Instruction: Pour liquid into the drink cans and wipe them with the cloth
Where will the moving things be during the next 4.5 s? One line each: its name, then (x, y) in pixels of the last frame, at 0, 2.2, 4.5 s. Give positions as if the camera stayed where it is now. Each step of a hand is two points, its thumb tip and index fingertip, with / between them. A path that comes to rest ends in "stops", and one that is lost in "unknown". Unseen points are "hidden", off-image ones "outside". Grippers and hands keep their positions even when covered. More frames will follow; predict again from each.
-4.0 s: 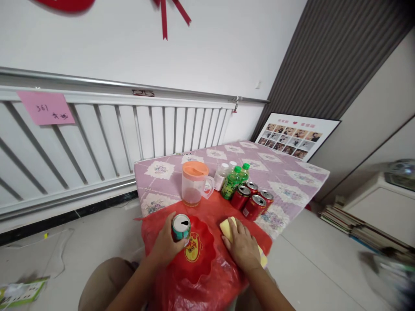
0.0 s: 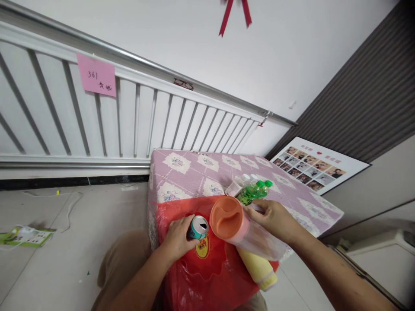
right hand: (244, 206)/(256, 218) (231, 205)/(246, 215) (231, 204)/(245, 214)

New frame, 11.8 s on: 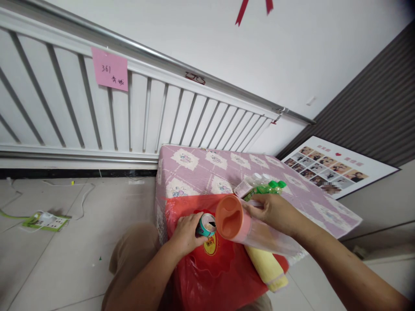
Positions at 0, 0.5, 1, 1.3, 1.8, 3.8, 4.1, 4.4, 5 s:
clear pitcher with orange lid: (254, 228) (254, 228) (254, 228) (254, 228) (253, 228) (222, 177) (221, 181) stops
left hand: (205, 239)/(205, 214) (205, 239)/(205, 214) (206, 239)/(205, 214) (205, 239)/(205, 214) (205, 239)/(206, 214) (176, 199)/(179, 203) (178, 198)/(181, 203) (177, 204)/(180, 204) unknown
right hand: (240, 203)/(256, 214) (240, 203)/(257, 213) (239, 203)/(255, 213) (239, 202)/(254, 213) (239, 203)/(255, 213) (243, 172)/(239, 181) (240, 176)/(238, 185) (248, 191)/(243, 191) (267, 248)/(263, 240)

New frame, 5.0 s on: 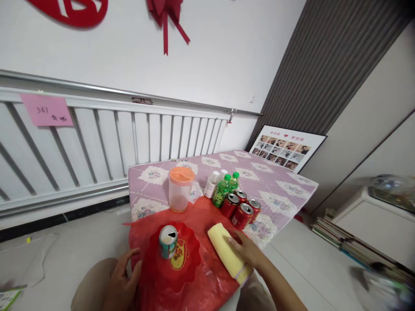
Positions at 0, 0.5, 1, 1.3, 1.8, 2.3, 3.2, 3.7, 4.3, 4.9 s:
folded yellow cloth: (228, 251) (228, 254) (220, 260) (211, 255) (210, 253) (201, 239) (189, 248) (190, 250) (194, 252) (195, 254)
right hand: (227, 237)/(227, 231) (224, 248)/(222, 244) (220, 250)/(215, 238) (212, 250)/(208, 236) (222, 252)/(206, 242) (203, 225)/(198, 222) (191, 235)/(186, 225) (192, 233)/(190, 216) (193, 236)/(186, 221) (193, 238)/(185, 223)

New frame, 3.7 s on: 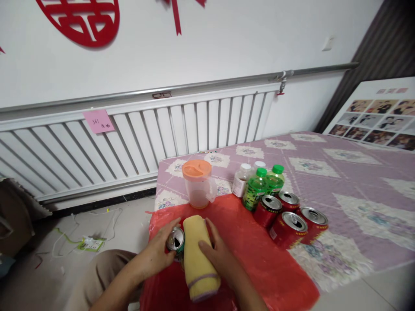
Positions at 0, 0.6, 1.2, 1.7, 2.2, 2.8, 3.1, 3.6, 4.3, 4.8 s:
folded yellow cloth: (200, 257) (202, 261) (203, 263) (204, 265) (204, 265) (205, 264) (204, 262) (206, 266) (207, 266) (205, 263)
left hand: (170, 253)/(180, 220) (175, 251)/(175, 217) (170, 251)/(178, 220) (171, 252)/(179, 219) (174, 248)/(177, 219) (171, 252)/(181, 219) (177, 250)/(176, 217) (173, 251)/(179, 219) (173, 250)/(180, 219) (177, 248)/(177, 218)
right hand: (198, 239)/(204, 217) (199, 243)/(197, 222) (199, 245)/(195, 225) stops

